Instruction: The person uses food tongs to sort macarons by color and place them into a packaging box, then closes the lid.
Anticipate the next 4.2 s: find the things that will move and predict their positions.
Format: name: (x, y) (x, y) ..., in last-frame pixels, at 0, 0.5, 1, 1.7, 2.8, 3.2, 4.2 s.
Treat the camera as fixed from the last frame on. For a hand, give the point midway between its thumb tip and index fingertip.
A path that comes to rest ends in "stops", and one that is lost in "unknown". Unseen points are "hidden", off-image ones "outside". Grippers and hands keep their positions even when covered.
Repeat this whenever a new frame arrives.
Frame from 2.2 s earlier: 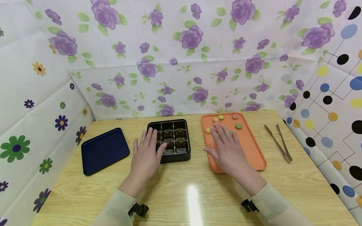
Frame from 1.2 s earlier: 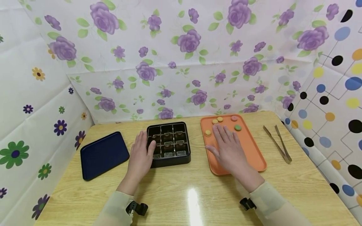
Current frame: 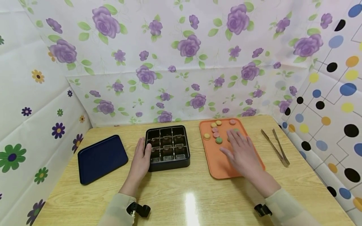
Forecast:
black compartment box: (167, 148) (168, 148) hidden hidden (176, 149) stops
right hand: (221, 140) (228, 138) (237, 139) (251, 139) (271, 144) (274, 145) (275, 149)

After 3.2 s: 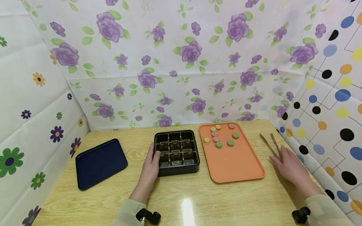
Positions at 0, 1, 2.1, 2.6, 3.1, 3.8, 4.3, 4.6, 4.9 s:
metal food tongs: (274, 149) (273, 149) (271, 147) (271, 142) (261, 138) (250, 142) (248, 146) (248, 149) (248, 150)
right hand: (273, 149) (274, 152) (274, 151) (274, 146) (261, 139) (251, 142) (249, 147) (249, 149) (250, 150)

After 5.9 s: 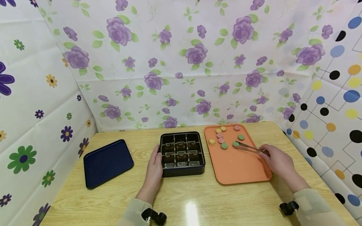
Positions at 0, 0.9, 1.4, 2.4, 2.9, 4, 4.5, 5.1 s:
metal food tongs: (252, 149) (248, 146) (242, 143) (221, 148) (214, 154) (211, 158) (213, 155) (224, 146)
green macaron: (236, 144) (233, 141) (226, 139) (204, 145) (197, 153) (194, 158) (196, 163) (196, 163)
right hand: (255, 152) (251, 148) (245, 146) (225, 150) (218, 156) (215, 158) (217, 156) (228, 149)

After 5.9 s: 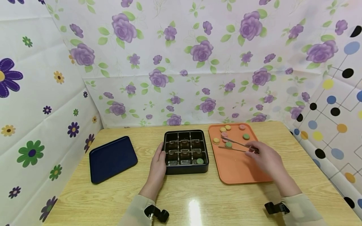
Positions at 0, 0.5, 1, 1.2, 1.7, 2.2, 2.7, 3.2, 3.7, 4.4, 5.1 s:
green macaron: (228, 144) (228, 144) (228, 144) (228, 144) (228, 144) (228, 144) (229, 145) (229, 145) (229, 145) (230, 143) (219, 138)
right hand: (241, 149) (246, 149) (249, 149) (249, 150) (248, 151) (248, 151) (248, 152) (248, 151) (248, 151) (247, 150) (238, 144)

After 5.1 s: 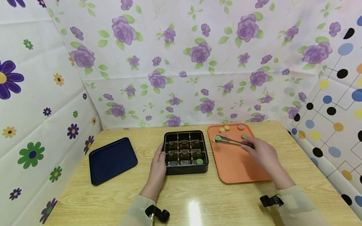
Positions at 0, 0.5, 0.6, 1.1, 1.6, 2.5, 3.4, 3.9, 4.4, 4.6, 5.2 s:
metal food tongs: (234, 142) (223, 142) (221, 143) (214, 145) (213, 145) (228, 141) (246, 137) (253, 137) (256, 138) (257, 139) (260, 141)
green macaron: (218, 138) (206, 140) (204, 141) (197, 144) (197, 146) (197, 151) stops
right hand: (237, 144) (226, 145) (225, 145) (217, 146) (217, 147) (231, 143) (248, 140) (255, 140) (259, 141) (260, 142) (262, 143)

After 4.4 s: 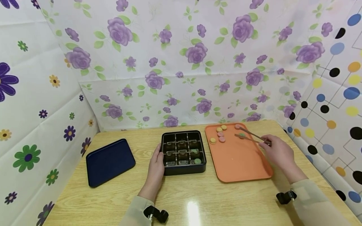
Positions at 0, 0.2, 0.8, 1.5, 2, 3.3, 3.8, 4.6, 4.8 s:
metal food tongs: (253, 137) (254, 138) (256, 140) (256, 139) (256, 139) (235, 134) (223, 135) (209, 137) (208, 137)
green macaron: (242, 135) (242, 135) (242, 135) (242, 135) (242, 135) (220, 131) (207, 132) (194, 134) (193, 135)
right hand: (255, 140) (257, 140) (258, 142) (259, 143) (259, 143) (238, 137) (226, 138) (211, 139) (210, 140)

